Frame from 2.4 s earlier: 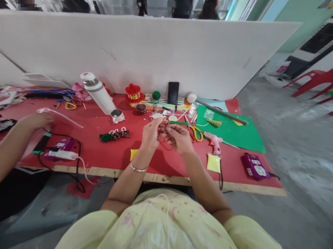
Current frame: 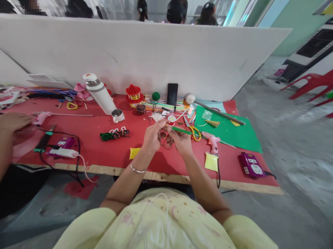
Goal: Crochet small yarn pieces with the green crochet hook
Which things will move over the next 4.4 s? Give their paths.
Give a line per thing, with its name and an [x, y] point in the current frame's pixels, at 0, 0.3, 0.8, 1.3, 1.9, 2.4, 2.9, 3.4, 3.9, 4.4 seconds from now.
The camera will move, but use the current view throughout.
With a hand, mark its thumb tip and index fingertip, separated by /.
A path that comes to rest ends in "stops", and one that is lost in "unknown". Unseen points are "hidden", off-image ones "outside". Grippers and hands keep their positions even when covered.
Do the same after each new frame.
green crochet hook: [181, 130] [181, 133] [184, 136] [187, 132] [183, 137] [181, 140] [185, 139] [196, 142] [188, 142] [194, 141]
multicolored yarn crochet piece: [166, 134] [165, 134] [166, 136] [168, 135] [170, 135] [168, 137] [167, 137] [168, 140] [173, 135] [171, 138]
left hand: [166, 122]/[169, 122] [165, 124]/[168, 127] [168, 126]/[171, 128] [172, 130]/[174, 131] [173, 131]/[169, 123] [171, 131]/[171, 124] [168, 134]/[170, 128] [171, 138]/[172, 135] [178, 132]/[174, 121] [173, 137]/[174, 124]
right hand: [168, 128]/[167, 134] [168, 130]/[167, 136] [177, 129]/[176, 140] [186, 125]/[180, 131] [178, 132]/[173, 138] [172, 140]/[172, 132] [179, 138]/[177, 132] [186, 144]/[182, 140] [180, 137]/[177, 133] [183, 141]/[179, 136]

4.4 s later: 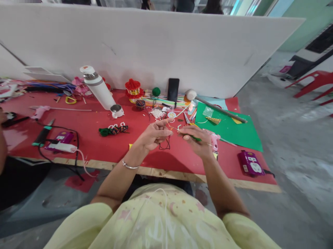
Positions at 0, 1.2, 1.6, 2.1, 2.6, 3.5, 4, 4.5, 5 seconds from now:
green crochet hook: [194, 138] [194, 137] [200, 135] [186, 139] [200, 137] [194, 139] [186, 135] [190, 138] [187, 133]
left hand: [172, 134]/[174, 120] [168, 136]/[173, 127] [173, 138]/[177, 131] [175, 131]/[175, 121] [168, 139]/[174, 131] [169, 137]/[173, 128] [172, 134]/[172, 117] [169, 139]/[174, 126] [171, 134]/[174, 118]
right hand: [182, 137]/[179, 133] [182, 138]/[178, 133] [190, 137]/[184, 134] [179, 135]/[177, 130] [189, 139]/[185, 136] [183, 138]/[179, 134] [183, 130]/[178, 128] [178, 136]/[175, 133] [188, 128]/[182, 128]

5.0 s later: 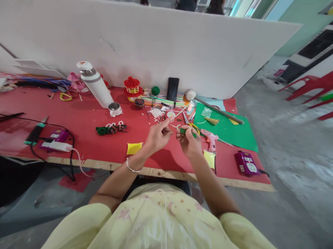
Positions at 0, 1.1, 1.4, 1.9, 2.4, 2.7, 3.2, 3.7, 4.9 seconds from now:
green crochet hook: [188, 133] [188, 136] [185, 140] [183, 139] [200, 131] [185, 133] [186, 132] [183, 133] [185, 136]
multicolored yarn crochet piece: [173, 130] [172, 132] [173, 137] [169, 137] [170, 137] [173, 134] stops
left hand: [172, 134]/[175, 118] [170, 135]/[173, 117] [176, 138]/[176, 122] [174, 140]/[175, 123] [169, 143]/[174, 138] [175, 135]/[177, 128] [173, 133]/[175, 123] [172, 131]/[169, 120] [175, 131]/[173, 120]
right hand: [189, 128]/[183, 128] [183, 132]/[180, 129] [180, 135]/[176, 131] [176, 134]/[173, 130] [190, 134]/[186, 134] [183, 129]/[179, 127] [185, 129]/[180, 128] [179, 129]/[175, 128] [180, 132]/[177, 129]

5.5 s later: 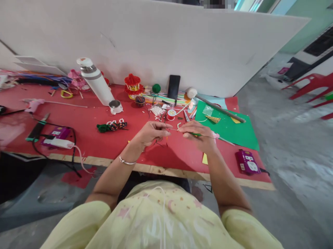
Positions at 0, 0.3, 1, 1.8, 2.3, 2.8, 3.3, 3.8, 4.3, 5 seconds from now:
green crochet hook: [195, 134] [198, 131] [189, 137] [199, 137] [189, 137] [189, 142] [195, 139] [189, 137] [191, 141] [197, 133]
multicolored yarn crochet piece: [169, 133] [172, 134] [175, 135] [169, 135] [174, 135] [173, 134] [168, 134] [174, 135] [176, 136] [171, 132]
left hand: [171, 134]/[173, 128] [176, 138]/[177, 133] [181, 134]/[178, 122] [171, 138]/[173, 132] [179, 134]/[178, 123] [176, 134]/[174, 119] [172, 141]/[175, 127] [178, 135]/[178, 121] [180, 137]/[179, 127] [170, 133]/[174, 132]
right hand: [182, 136]/[180, 132] [188, 132]/[184, 133] [186, 133]/[182, 132] [188, 139]/[184, 135] [185, 134]/[181, 132] [181, 137]/[178, 134] [184, 139]/[182, 135] [186, 133]/[183, 131] [182, 136]/[180, 132] [187, 135]/[183, 135]

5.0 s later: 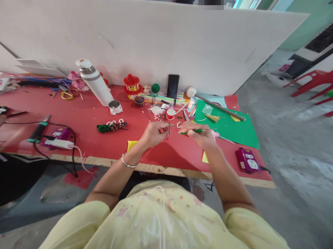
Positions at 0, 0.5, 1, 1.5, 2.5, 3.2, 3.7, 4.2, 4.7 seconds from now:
green crochet hook: [194, 131] [182, 140] [195, 133] [186, 132] [209, 119] [185, 133] [188, 133] [189, 134] [191, 134]
multicolored yarn crochet piece: [169, 131] [172, 134] [166, 134] [172, 134] [201, 124] [173, 128] [173, 130] stops
left hand: [168, 133]/[172, 131] [176, 136]/[173, 119] [167, 140]/[172, 129] [178, 137]/[177, 120] [155, 123]/[154, 122] [171, 122]/[171, 118] [164, 124]/[168, 126] [173, 137]/[169, 144] [169, 128]/[170, 131]
right hand: [185, 134]/[180, 133] [175, 135]/[174, 131] [185, 137]/[182, 133] [182, 130]/[178, 128] [213, 116]/[210, 116] [179, 130]/[176, 128] [185, 130]/[183, 128] [185, 130]/[184, 129] [188, 131]/[186, 129]

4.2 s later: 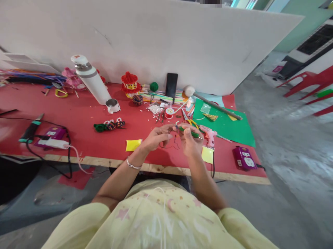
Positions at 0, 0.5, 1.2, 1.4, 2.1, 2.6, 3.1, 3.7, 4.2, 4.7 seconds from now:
green crochet hook: [189, 132] [191, 133] [185, 131] [185, 130] [189, 128] [178, 135] [175, 139] [185, 133] stops
multicolored yarn crochet piece: [174, 129] [175, 130] [173, 129] [173, 129] [176, 129] [167, 137] [164, 140] [173, 129] stops
left hand: [173, 136]/[169, 143] [169, 126]/[170, 130] [129, 104]/[155, 112] [158, 121]/[166, 130] [151, 114]/[176, 114] [141, 108]/[159, 103] [134, 109]/[162, 111] [176, 130]/[175, 131] [175, 131]/[173, 137] [171, 132]/[171, 133]
right hand: [186, 128]/[184, 128] [188, 129]/[186, 128] [184, 127]/[182, 126] [184, 126]/[181, 126] [190, 124]/[186, 123] [178, 132]/[174, 132] [174, 137]/[170, 138] [180, 129]/[178, 128] stops

